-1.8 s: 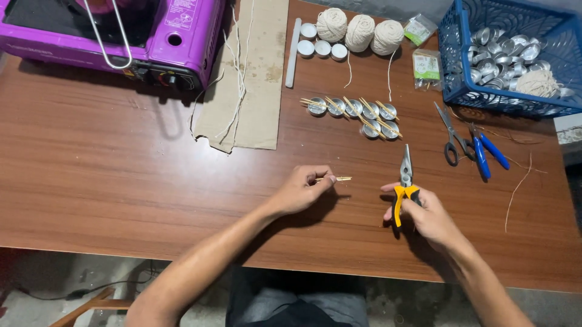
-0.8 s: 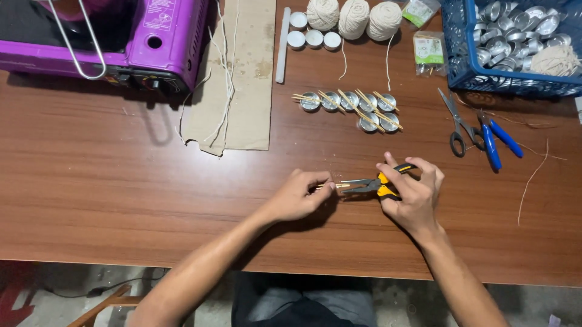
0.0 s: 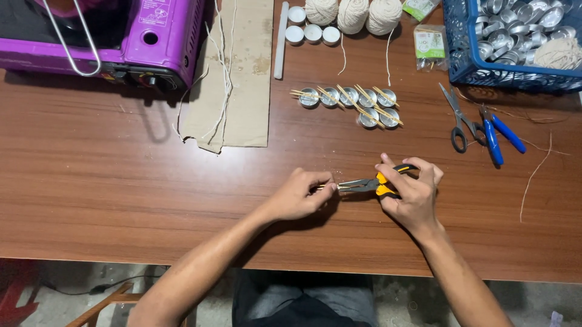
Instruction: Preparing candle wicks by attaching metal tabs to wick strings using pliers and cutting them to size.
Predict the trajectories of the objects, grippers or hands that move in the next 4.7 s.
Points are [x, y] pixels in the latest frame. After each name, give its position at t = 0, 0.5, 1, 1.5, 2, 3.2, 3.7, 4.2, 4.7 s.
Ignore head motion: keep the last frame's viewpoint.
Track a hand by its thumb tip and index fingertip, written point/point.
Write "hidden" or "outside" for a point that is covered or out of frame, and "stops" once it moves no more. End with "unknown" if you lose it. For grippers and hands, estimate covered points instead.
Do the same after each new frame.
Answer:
right hand: [386, 182]/[378, 170] [387, 181]/[378, 169] [388, 180]/[378, 168] [386, 181]/[378, 169] [387, 184]/[380, 170] [387, 184]/[386, 174] [386, 186]/[386, 176] [384, 183]/[385, 174] [388, 182]/[396, 192]

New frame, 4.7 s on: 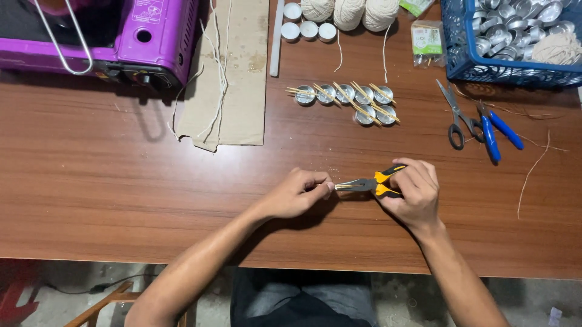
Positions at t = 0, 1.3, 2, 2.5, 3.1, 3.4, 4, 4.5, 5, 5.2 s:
yellow and black needle-nose pliers: [378, 184] [359, 193] [360, 190] [364, 191] [362, 190] [361, 189] [369, 185] [359, 194] [361, 184] [359, 184]
right hand: [384, 180]/[393, 189] [336, 195]/[340, 196] [337, 192]/[341, 194] [340, 193]/[346, 195] [338, 191]/[343, 194] [338, 191]/[345, 195] [342, 188]/[351, 185] [335, 199]/[344, 200] [335, 193]/[349, 195] [335, 194]/[351, 197]

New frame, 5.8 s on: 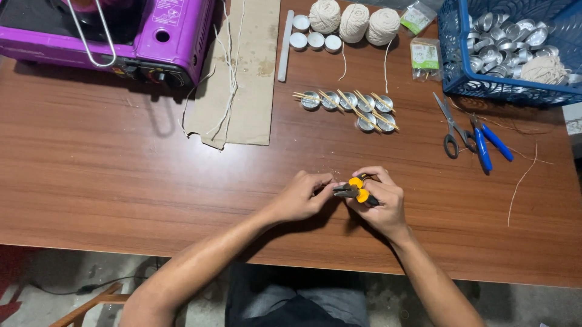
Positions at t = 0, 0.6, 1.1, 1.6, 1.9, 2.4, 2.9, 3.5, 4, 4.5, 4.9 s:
yellow and black needle-nose pliers: [358, 190] [365, 181] [360, 175] [368, 180] [365, 181] [349, 210] [386, 182] [346, 206] [348, 206] [352, 213] [351, 212]
wooden stick holder with wick: [335, 190] [338, 189] [340, 192] [338, 185] [338, 186] [336, 185] [327, 167] [330, 178] [331, 179] stops
left hand: [335, 186]/[325, 198] [335, 188]/[329, 199] [336, 191]/[329, 200] [337, 184]/[329, 196] [337, 184]/[329, 197] [336, 184]/[332, 198] [323, 169]/[322, 182] [326, 181]/[326, 189] [327, 180]/[325, 191] [332, 182]/[333, 196] [332, 180]/[334, 196]
right hand: [346, 189]/[366, 206] [343, 190]/[353, 197] [346, 198]/[349, 197] [342, 191]/[346, 181] [342, 190]/[346, 183] [340, 200]/[353, 209] [374, 192]/[362, 179] [348, 215]/[328, 206] [346, 214]/[342, 222] [345, 237]/[346, 227] [345, 232]/[351, 228]

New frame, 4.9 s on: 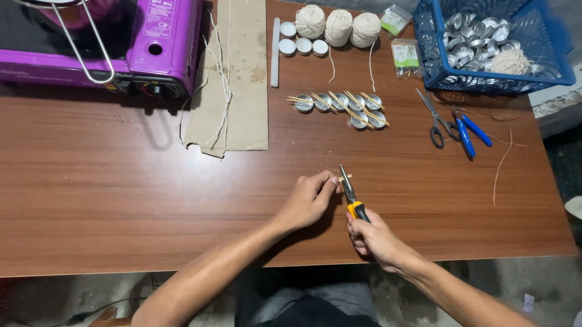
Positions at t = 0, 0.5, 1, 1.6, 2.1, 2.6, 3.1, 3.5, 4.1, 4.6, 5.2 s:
yellow and black needle-nose pliers: [355, 207] [353, 205] [352, 205] [386, 170] [372, 164] stops
wooden stick holder with wick: [336, 181] [338, 182] [335, 181] [338, 185] [339, 187] [336, 186] [337, 185] [336, 180] [337, 179] [337, 173] [324, 163]
left hand: [336, 178]/[339, 193] [338, 179]/[338, 192] [337, 178]/[337, 191] [335, 185]/[332, 197] [337, 188]/[331, 198] [336, 185]/[330, 197] [338, 181]/[335, 195] [336, 180]/[335, 192] [336, 177]/[334, 191] [330, 172]/[329, 184] [316, 162]/[316, 177]
right hand: [350, 227]/[355, 223] [349, 231]/[337, 217] [350, 230]/[340, 216] [367, 178]/[373, 171] [368, 172]/[372, 158] [349, 193]/[348, 182] [342, 188]/[340, 185] [340, 185]/[337, 182] [342, 181]/[338, 180] [345, 176]/[341, 173] [394, 142]/[394, 137]

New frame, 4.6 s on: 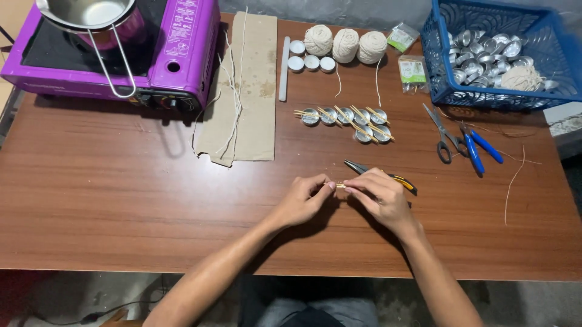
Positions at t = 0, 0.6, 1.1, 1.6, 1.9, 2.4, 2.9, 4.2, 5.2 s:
wooden stick holder with wick: [339, 185] [328, 175] [330, 175] [330, 178] [329, 175] [319, 163] [319, 163] [327, 168] [332, 165]
aluminium tealight cup: hidden hidden hidden hidden [463, 75] [360, 138] [345, 136] stops
left hand: [333, 184]/[332, 195] [320, 174]/[320, 189] [321, 174]/[323, 188] [324, 176]/[324, 190] [324, 172]/[320, 190] [310, 163]/[314, 175] [312, 163]/[316, 174] [320, 169]/[319, 182] [319, 166]/[322, 179]
right hand: [347, 188]/[343, 185] [398, 157]/[398, 152] [496, 84]/[499, 82] [458, 52]/[459, 93] [464, 65]/[463, 72] [365, 150]/[360, 144] [349, 145]/[345, 144] [339, 168]/[338, 165] [346, 167]/[346, 163]

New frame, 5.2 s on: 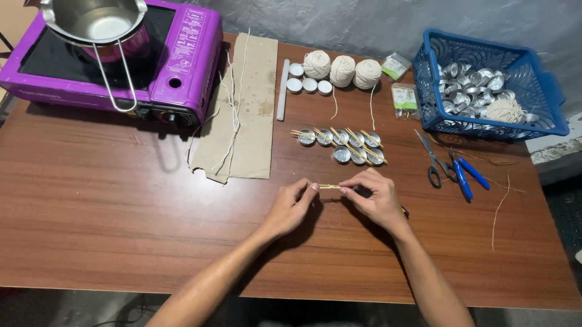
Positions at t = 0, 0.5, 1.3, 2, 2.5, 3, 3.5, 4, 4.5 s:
wooden stick holder with wick: [328, 186] [346, 155] [343, 153] stops
left hand: [316, 187]/[318, 200] [316, 186]/[317, 193] [320, 188]/[320, 197] [306, 194]/[317, 199] [291, 196]/[299, 206] [296, 199]/[303, 208] [294, 200]/[305, 207] [292, 198]/[303, 205] [285, 190]/[296, 190]
right hand: [342, 189]/[342, 186] [359, 166]/[359, 163] [354, 163]/[354, 158] [372, 160]/[373, 160] [378, 167]/[377, 164] [376, 186]/[379, 180] [368, 208]/[376, 194] stops

